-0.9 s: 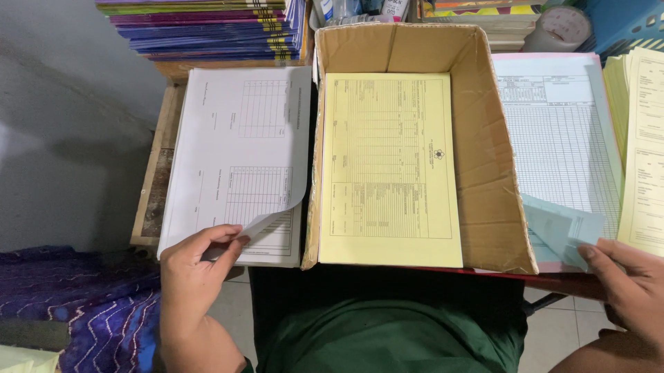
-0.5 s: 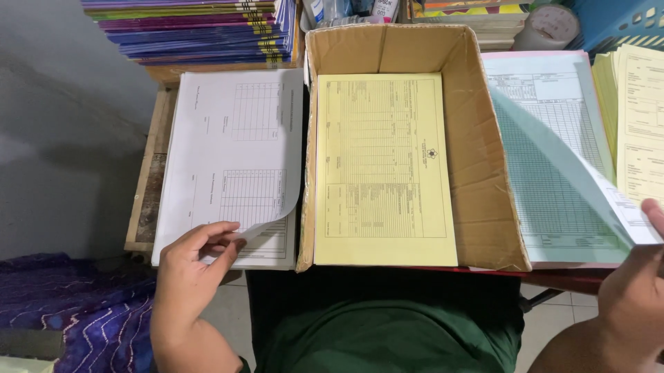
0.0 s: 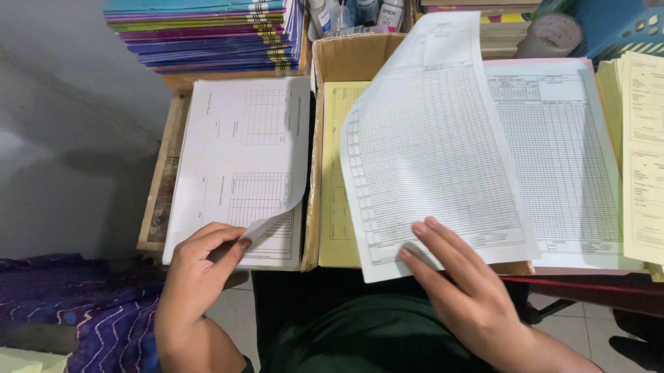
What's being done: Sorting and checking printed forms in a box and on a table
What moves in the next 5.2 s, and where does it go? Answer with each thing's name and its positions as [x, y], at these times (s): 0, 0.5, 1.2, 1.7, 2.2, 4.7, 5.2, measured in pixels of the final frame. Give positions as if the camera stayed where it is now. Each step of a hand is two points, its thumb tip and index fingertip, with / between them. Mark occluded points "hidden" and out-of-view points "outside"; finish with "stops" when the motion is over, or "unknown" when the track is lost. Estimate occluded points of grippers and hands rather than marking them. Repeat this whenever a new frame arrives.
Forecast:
pale blue-green grid form: [436, 155] [390, 175] hidden hidden hidden hidden hidden
white form with two tables: [243, 166] [237, 149] [388, 146] [392, 180] [378, 169] stops
yellow four-panel form: [645, 155] [645, 155] [645, 155] [645, 155] [645, 155] hidden [474, 161]
left hand: [245, 244]/[251, 237] [190, 228]/[187, 230] [428, 256]/[434, 248] [420, 278]/[433, 271] [423, 308]/[433, 238] [261, 272]/[257, 244] [262, 269]/[260, 240]
right hand: [429, 276]/[407, 253] [374, 272]/[359, 252] [421, 346]/[405, 334] [490, 350]/[477, 334] [578, 318]/[572, 306] [642, 286]/[656, 267] [407, 268]/[396, 254]

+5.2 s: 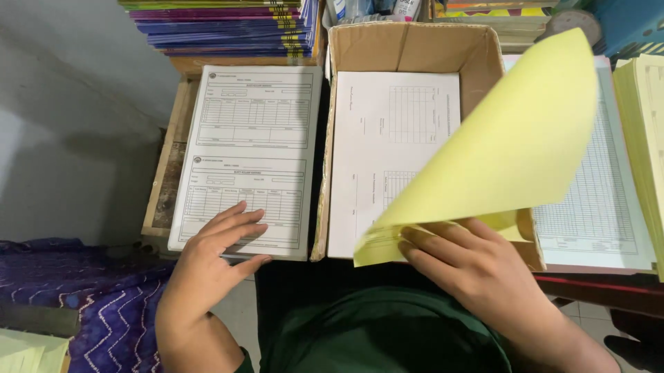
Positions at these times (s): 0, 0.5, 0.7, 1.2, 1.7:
yellow four-panel form: [498, 153] [401, 156] [399, 166] stops
right hand: [418, 262]/[407, 247] [407, 257]/[393, 241] [395, 272]/[377, 254] [389, 267]/[374, 227] [574, 327]/[542, 298]

